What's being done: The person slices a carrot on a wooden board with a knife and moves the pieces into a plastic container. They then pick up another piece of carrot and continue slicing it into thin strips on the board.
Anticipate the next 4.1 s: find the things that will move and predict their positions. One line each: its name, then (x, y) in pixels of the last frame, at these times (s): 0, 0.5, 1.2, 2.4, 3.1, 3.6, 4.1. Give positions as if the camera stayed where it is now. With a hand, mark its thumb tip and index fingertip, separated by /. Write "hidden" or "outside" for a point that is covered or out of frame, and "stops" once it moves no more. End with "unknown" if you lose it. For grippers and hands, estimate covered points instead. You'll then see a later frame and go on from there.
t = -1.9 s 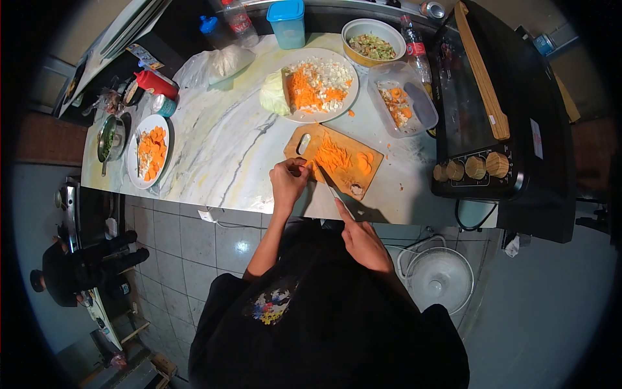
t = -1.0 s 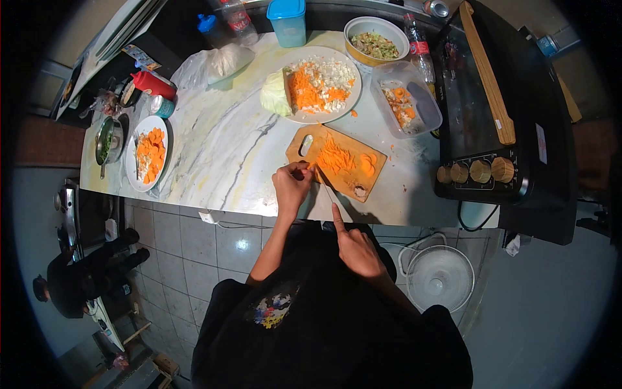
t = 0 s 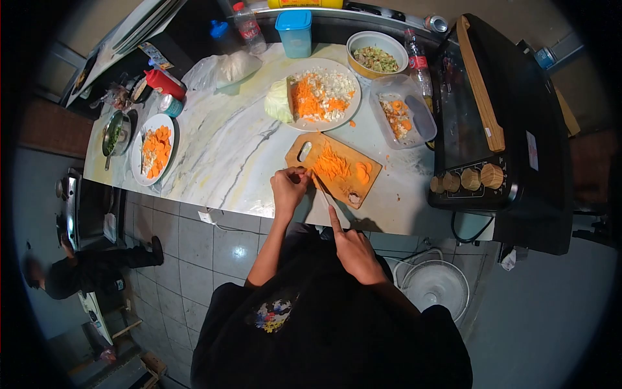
right hand: (346, 244)/(338, 205) (346, 237)/(337, 199) (344, 236)/(336, 197) (328, 246)/(326, 204) (336, 234)/(329, 195) (343, 232)/(331, 194) (338, 237)/(333, 201)

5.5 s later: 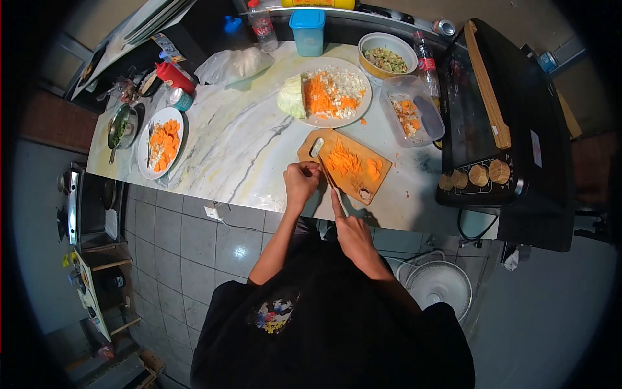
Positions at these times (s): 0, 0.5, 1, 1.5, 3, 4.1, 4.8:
kitchen knife: (334, 188) (339, 186) (341, 184) (338, 187) (332, 184) (329, 171) (335, 184)
left hand: (319, 168)/(315, 166) (320, 167)/(315, 165) (319, 169)/(317, 165) (319, 169)/(320, 164) (320, 184)/(321, 163) (324, 180)/(322, 166) (322, 174)/(321, 168)
right hand: (347, 229)/(341, 189) (352, 228)/(344, 191) (352, 226)/(347, 188) (346, 230)/(344, 193) (340, 230)/(339, 192) (340, 213)/(336, 174) (337, 224)/(343, 226)

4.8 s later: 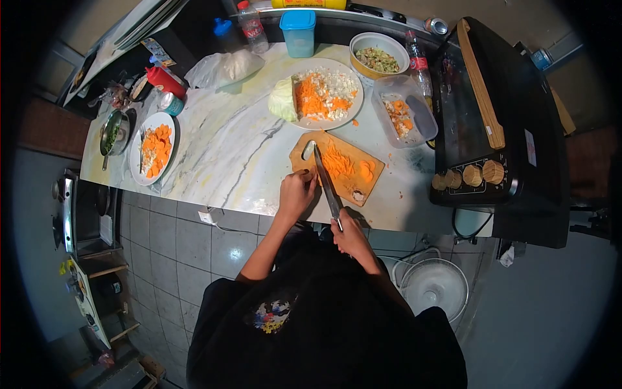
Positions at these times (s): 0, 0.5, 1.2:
left hand: (314, 177)/(314, 171) (314, 185)/(316, 170) (313, 190)/(315, 168)
right hand: (331, 227)/(337, 229) (327, 215)/(334, 212) (326, 208)/(334, 212)

